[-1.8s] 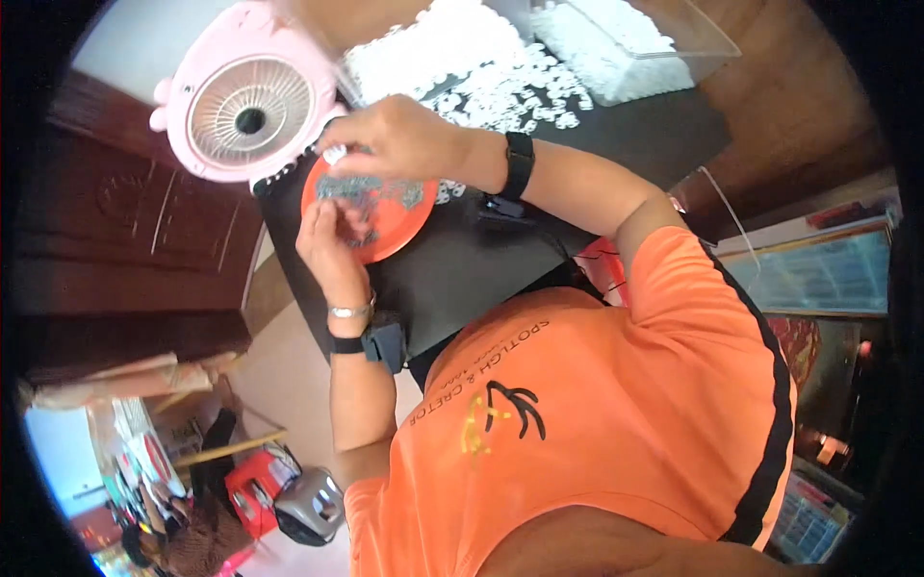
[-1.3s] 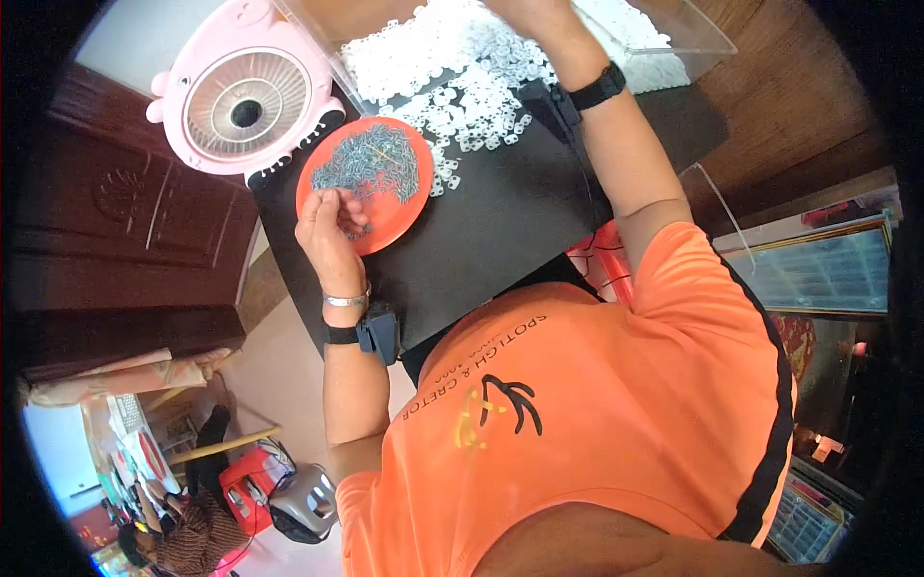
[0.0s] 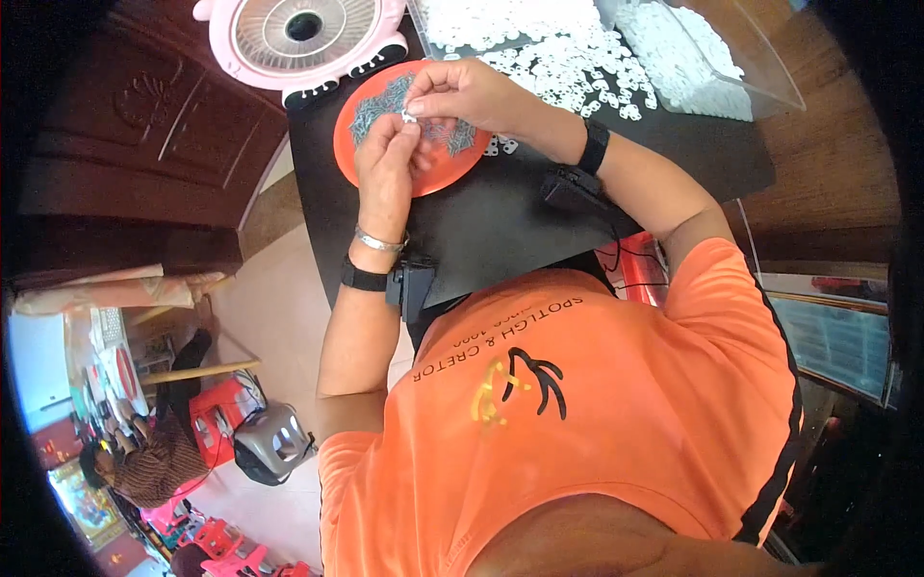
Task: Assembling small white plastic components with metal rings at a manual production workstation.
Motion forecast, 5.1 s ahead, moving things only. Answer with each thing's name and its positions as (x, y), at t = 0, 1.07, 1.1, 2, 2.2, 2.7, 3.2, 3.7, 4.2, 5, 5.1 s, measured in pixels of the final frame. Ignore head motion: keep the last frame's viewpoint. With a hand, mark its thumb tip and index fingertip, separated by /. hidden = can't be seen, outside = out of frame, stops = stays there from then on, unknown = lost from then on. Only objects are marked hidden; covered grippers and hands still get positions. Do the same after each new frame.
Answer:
small white plastic housing piece: (409, 117) (399, 131) (398, 132) (388, 125) (383, 125) (370, 124) (364, 124) (366, 122) (371, 123) (392, 127) (392, 128)
left hand: (411, 126)/(423, 134) (384, 121)/(410, 127) (384, 120)/(408, 126) (386, 125)/(397, 138) (380, 126)/(391, 136) (366, 126)/(378, 133) (363, 124)/(376, 132) (362, 123)/(374, 131) (369, 124)/(380, 134) (391, 130)/(400, 144) (392, 130)/(401, 143)
right hand: (415, 108)/(409, 109) (415, 126)/(411, 119) (413, 130)/(408, 120) (477, 48)/(476, 44) (482, 64)/(482, 62) (442, 136)/(446, 128) (426, 129)/(427, 126) (417, 136)/(420, 128) (399, 107)/(416, 104) (403, 114)/(407, 118) (403, 115)/(408, 118)

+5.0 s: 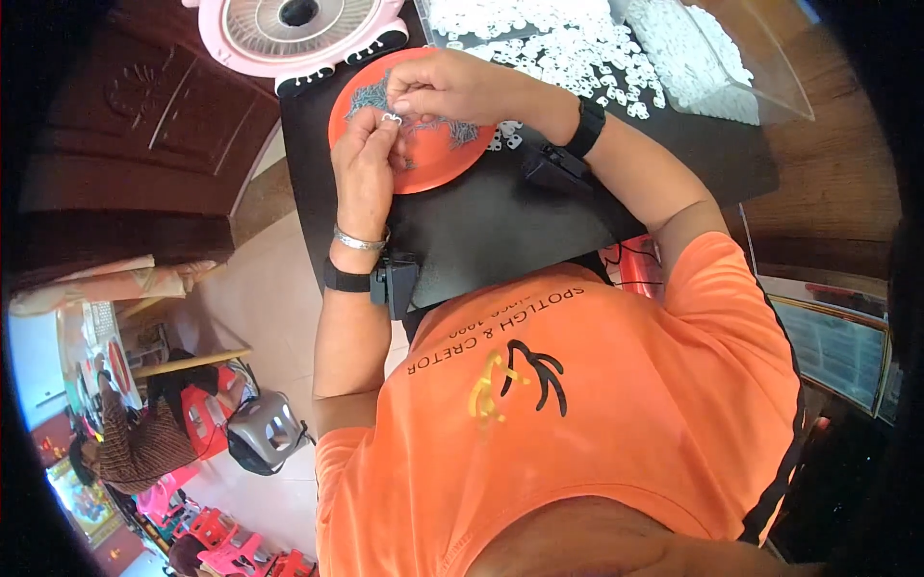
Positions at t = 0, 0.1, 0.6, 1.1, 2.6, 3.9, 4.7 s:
right hand: (403, 105)/(407, 108) (403, 106)/(408, 109) (403, 108)/(411, 108) (402, 118)/(410, 114) (483, 51)/(486, 42) (401, 110)/(384, 107) (401, 91)/(389, 94)

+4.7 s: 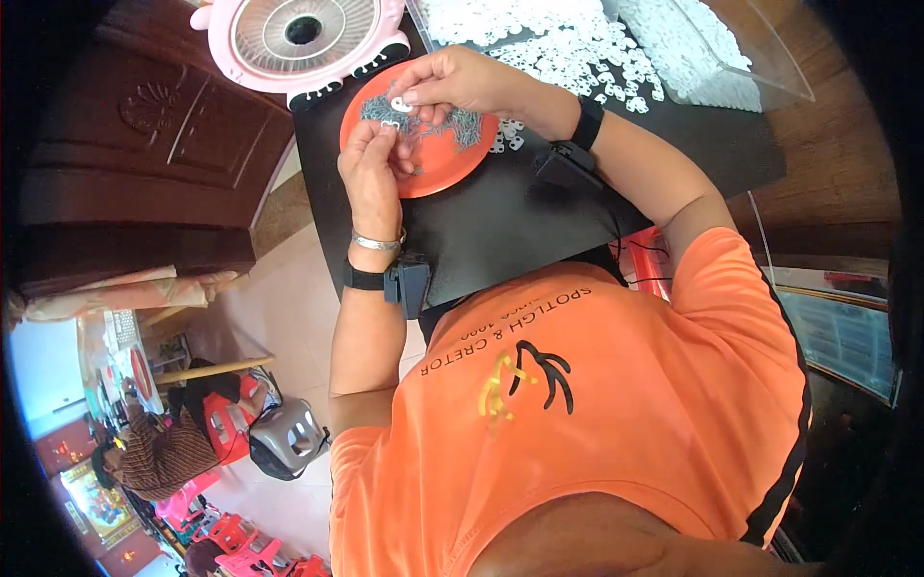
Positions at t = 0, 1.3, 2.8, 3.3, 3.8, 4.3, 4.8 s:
small white plastic cover piece: (401, 104) (395, 110) (394, 116) (400, 125) (400, 128) (399, 120) (400, 129)
right hand: (404, 100)/(394, 104) (401, 107)/(394, 105) (405, 136)/(387, 117) (403, 139)/(385, 125) (401, 139)/(386, 131) (402, 138)/(392, 124) (401, 146)/(389, 132)

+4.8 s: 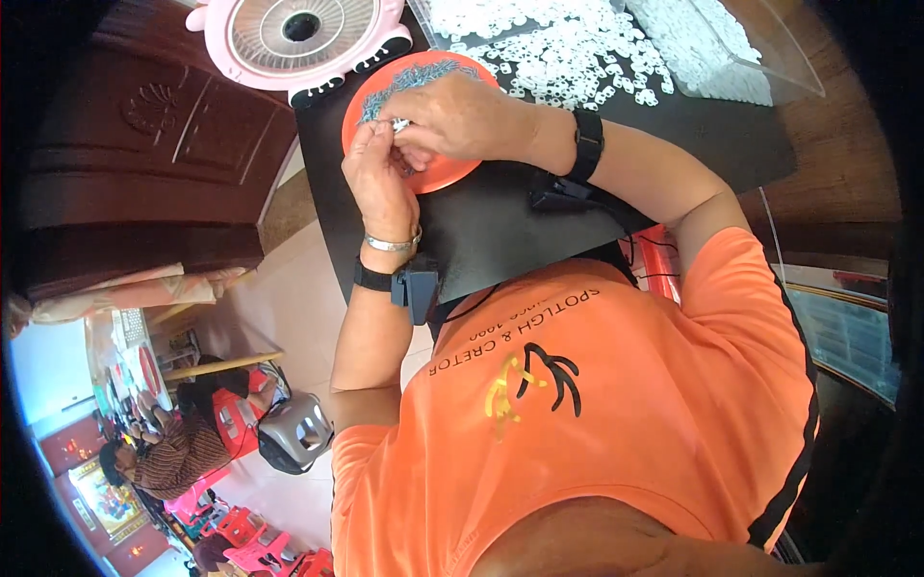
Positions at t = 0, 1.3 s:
small white plastic housing piece: (399, 127) (386, 107)
small white plastic cover piece: (401, 124) (389, 105)
right hand: (403, 141)/(391, 128) (400, 116)/(385, 97)

